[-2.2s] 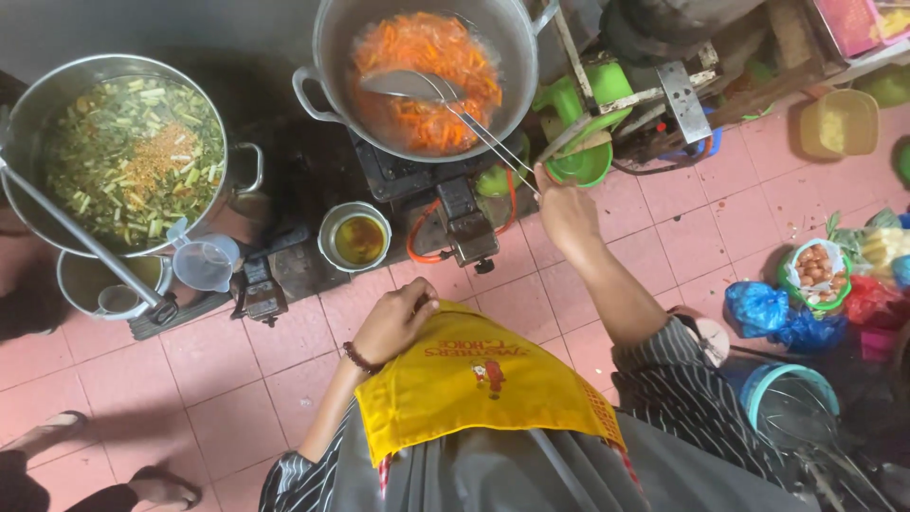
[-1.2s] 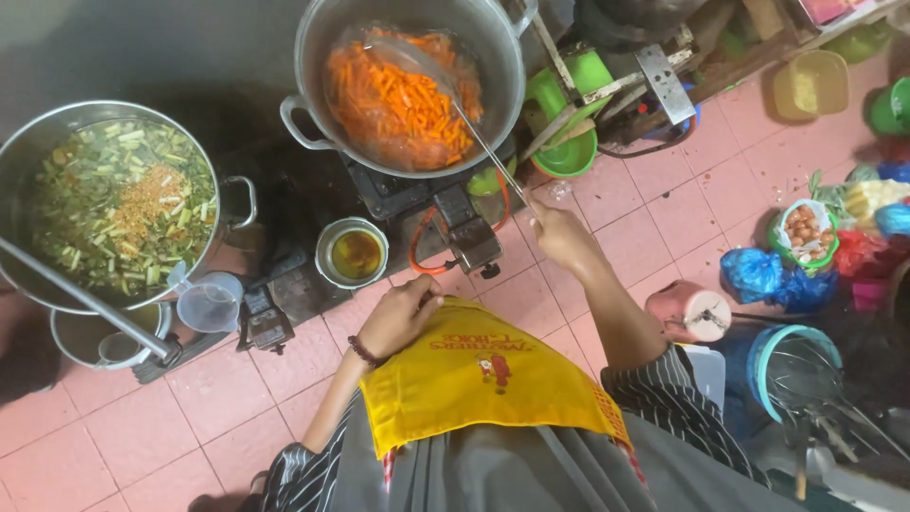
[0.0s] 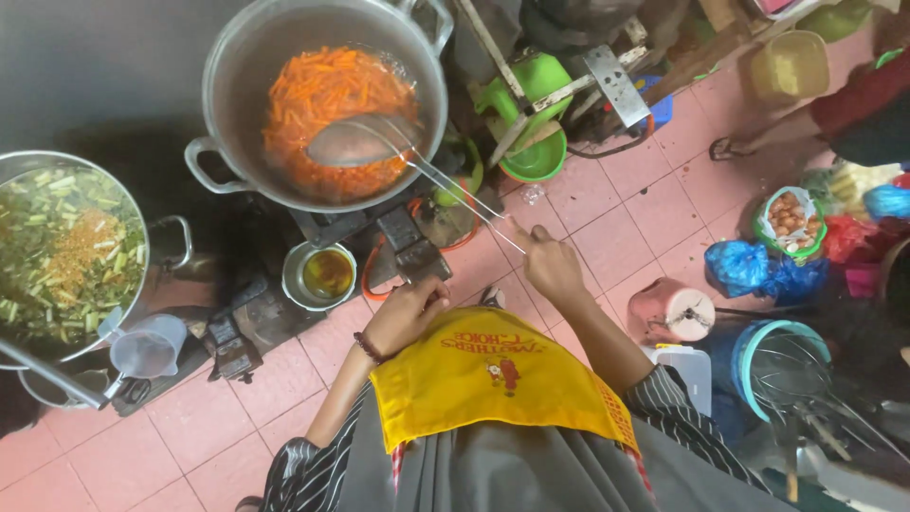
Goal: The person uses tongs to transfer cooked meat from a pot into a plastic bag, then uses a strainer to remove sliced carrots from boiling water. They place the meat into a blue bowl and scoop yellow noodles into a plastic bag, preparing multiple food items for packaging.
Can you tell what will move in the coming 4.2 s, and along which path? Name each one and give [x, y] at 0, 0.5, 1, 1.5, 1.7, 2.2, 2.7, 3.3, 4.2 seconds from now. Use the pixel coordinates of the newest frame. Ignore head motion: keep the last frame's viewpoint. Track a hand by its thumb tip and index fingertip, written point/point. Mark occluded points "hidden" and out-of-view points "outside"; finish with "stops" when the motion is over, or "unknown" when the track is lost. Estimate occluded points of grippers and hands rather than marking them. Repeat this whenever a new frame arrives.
long-handled wire mesh strainer: [387, 146] [414, 162] [486, 12] outside outside outside outside outside outside
left hand: [444, 305]/[444, 296] [572, 282]/[570, 274] [644, 257]/[636, 254] [685, 158]/[678, 155] [697, 106]/[693, 103] [756, 70]/[748, 71] [648, 11]/outside outside outside
right hand: [531, 252]/[516, 233] [576, 243]/[569, 235] [634, 200]/[627, 171] [684, 40]/[673, 19] [665, 7]/outside [690, 70]/[667, 63] [837, 118]/[819, 109] [851, 115]/[836, 105] outside

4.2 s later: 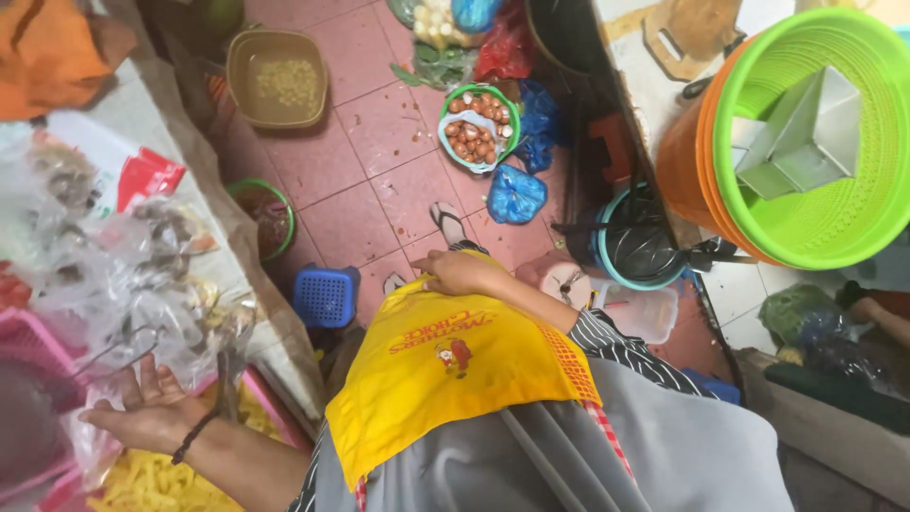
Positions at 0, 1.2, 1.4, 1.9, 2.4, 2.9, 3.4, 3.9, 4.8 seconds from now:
left hand: [85, 419]/[101, 399] [469, 138]/[442, 102] [435, 151]/[398, 122] [374, 285]/[337, 298] [365, 370]/[336, 385] [383, 388]/[361, 412] [358, 365]/[353, 386] [341, 373]/[361, 388] [341, 380]/[329, 420]
right hand: [431, 286]/[415, 266] [544, 155]/[538, 127] [511, 146]/[495, 120] [367, 184]/[332, 179] [342, 312]/[332, 321] [337, 401]/[351, 410] [312, 380]/[344, 400] [302, 371]/[333, 395] [279, 392]/[280, 413]

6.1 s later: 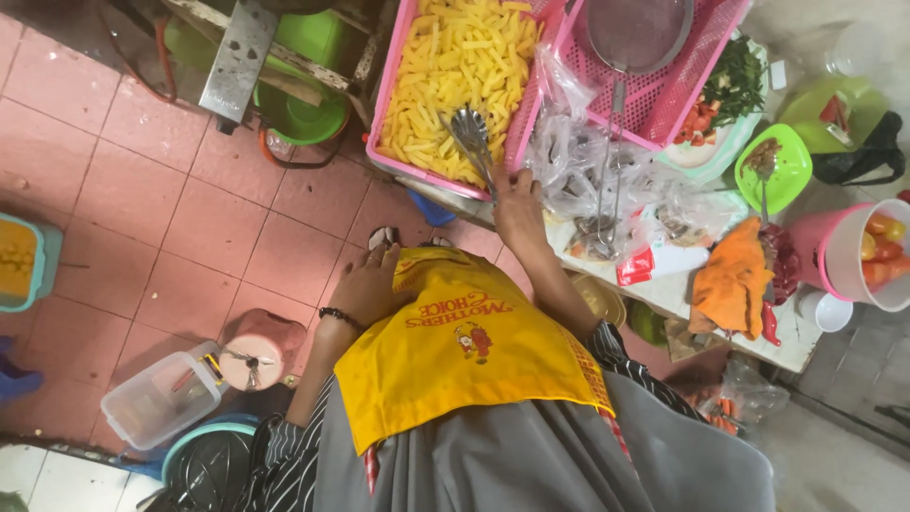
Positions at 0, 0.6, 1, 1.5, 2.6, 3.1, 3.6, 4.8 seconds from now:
left hand: [417, 294]/[395, 244] [377, 279]/[339, 239] [322, 332]/[270, 310] [188, 394]/[139, 393] outside outside outside outside
right hand: [495, 212]/[499, 169] [419, 266]/[398, 218] [350, 282]/[314, 246] [193, 349]/[147, 324] outside outside outside [34, 268]/[59, 263]

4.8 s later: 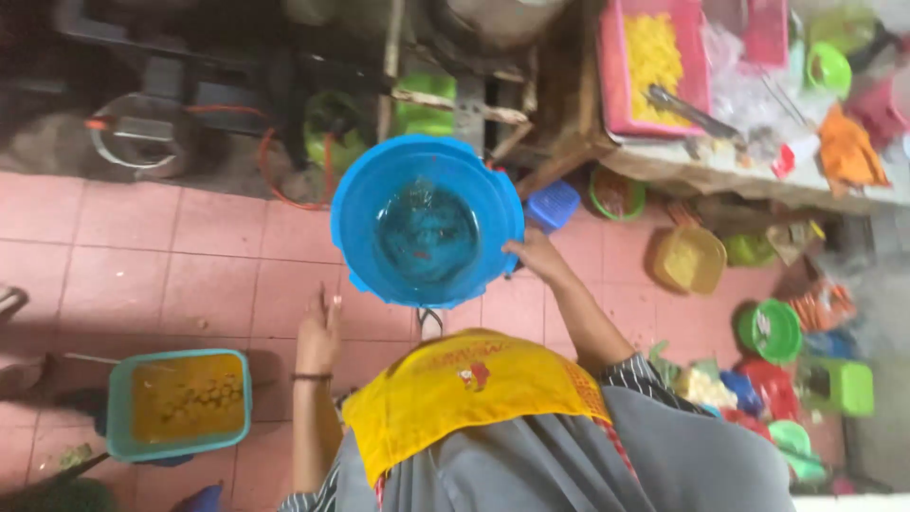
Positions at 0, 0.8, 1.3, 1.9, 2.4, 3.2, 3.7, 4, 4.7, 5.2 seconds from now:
flat metal tongs: [694, 114] [683, 98] [717, 9] outside outside outside outside outside outside outside
round blue plastic basin: [427, 222] [446, 50] outside outside outside outside stops
white rectangular meat piece: hidden hidden outside outside [476, 71] [488, 65] stops
small narrow meat piece: hidden hidden hidden hidden hidden hidden [488, 37] [484, 29] [472, 12] outside
pale square meat piece: hidden hidden hidden hidden hidden outside outside outside [457, 42] [463, 6]
pale square meat piece: hidden hidden hidden hidden hidden hidden hidden hidden outside [479, 0]
left hand: [335, 300]/[319, 286] [365, 84]/[355, 65] [353, 31]/[326, 7] [417, 33]/[394, 17] [441, 31]/[420, 19] [450, 39]/[430, 24] [451, 41]/[430, 27] [448, 49]/[426, 33] [453, 48]/[425, 27] [454, 42]/[428, 26]
right hand: [503, 251]/[502, 249] [710, 112]/[714, 96] [722, 30]/[741, 2] outside outside outside outside outside outside outside

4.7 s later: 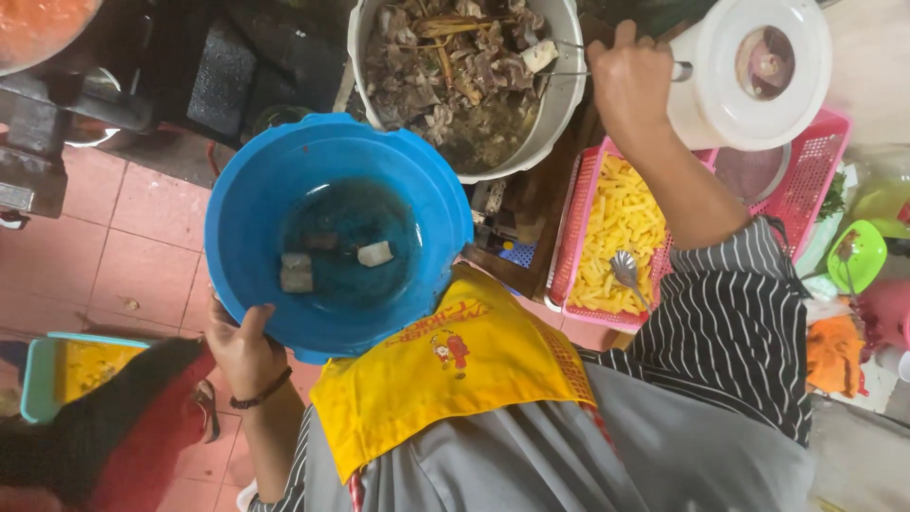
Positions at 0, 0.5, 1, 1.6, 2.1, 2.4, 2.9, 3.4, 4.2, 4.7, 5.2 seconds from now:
flat metal tongs: [586, 60] [591, 56] [559, 75] [582, 69] [553, 103] [570, 50] [548, 74] [526, 116] hidden hidden hidden
round blue plastic basin: [338, 236] [337, 236] [340, 236] [325, 242] [330, 246] [324, 253] [326, 252] [321, 257] [321, 255] [307, 266] [308, 264]
white rectangular meat piece: [374, 253] [374, 252] [376, 252] [367, 258] [371, 260] [369, 264] [370, 264] [366, 265] [368, 263] [357, 266] [356, 265]
small narrow meat piece: [321, 242] [335, 209] [340, 203] [326, 208] [335, 206] [327, 213] [331, 212] [324, 213] [326, 210] [307, 218] [308, 217]
pale square meat piece: [296, 273] [319, 222] [322, 215] [310, 221] hidden hidden hidden hidden hidden hidden hidden
pale square meat piece: [539, 55] [334, 229] [339, 223] [326, 229] [332, 231] [323, 237] [325, 236] [322, 238] [323, 235] [307, 244] [307, 243]
gray-brown meat chunk: hidden [530, 47] [276, 267] [296, 252] [306, 255] [299, 263] [301, 264] [300, 266] [301, 264] [286, 275] [286, 274]
flat grayish meat piece: hidden hidden hidden [544, 70] [304, 223] [299, 223] [301, 222] [296, 225] [298, 224] [280, 235] [279, 233]
left hand: [263, 312]/[236, 276] [264, 310]/[237, 278] [265, 313]/[242, 285] [257, 327]/[230, 294] [263, 328]/[236, 297] [262, 340]/[232, 310] [265, 340]/[236, 311] [265, 352]/[234, 321] [265, 350]/[239, 324] [259, 365]/[226, 338] [260, 365]/[225, 330]
right hand: [608, 57]/[611, 59] [615, 55]/[620, 55] [585, 60]/[592, 62] [618, 71]/[617, 52] [572, 77]/[584, 87] [542, 74]/[547, 74] [566, 63]/[566, 63] [548, 114]/[539, 100] [549, 45]/[557, 32] unknown

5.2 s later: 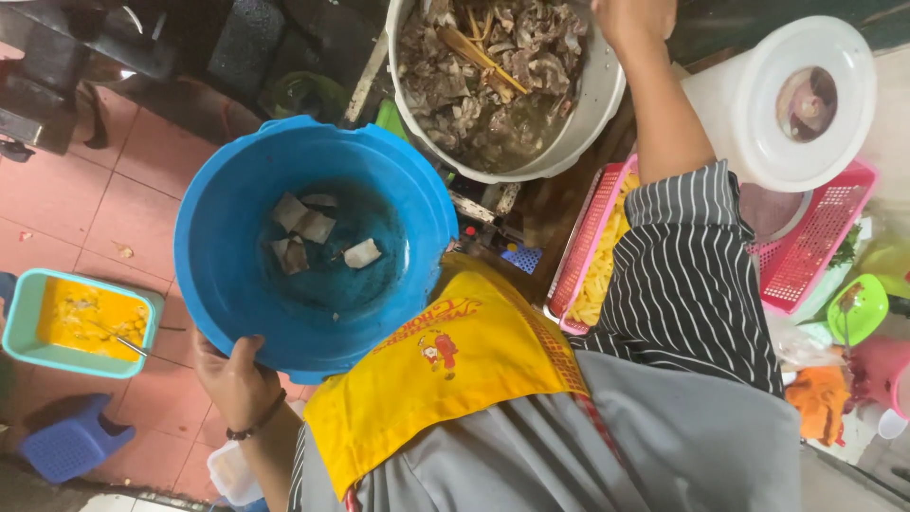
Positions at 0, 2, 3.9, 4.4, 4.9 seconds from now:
flat metal tongs: hidden [599, 32] hidden [506, 133] [532, 51]
round blue plastic basin: [314, 247] [324, 238] [323, 235] [331, 228] [322, 236]
white rectangular meat piece: [361, 253] [372, 246] [369, 243] [376, 240] [367, 248]
small narrow meat piece: [320, 199] [337, 186] [338, 181] [351, 177] [341, 185]
pale square meat piece: [316, 226] [334, 211] [336, 207] [346, 202] hidden
gray-brown meat chunk: [290, 255] [320, 240] [322, 236] [330, 231] [321, 239]
flat grayish meat piece: [289, 212] [310, 195] [312, 187] [324, 180] [313, 189]
left hand: [252, 344]/[221, 304] [261, 330]/[230, 296] [258, 329]/[232, 296] [259, 315]/[237, 278] [250, 326]/[226, 288]
right hand: [605, 1]/outside [637, 9]/[640, 16] unknown

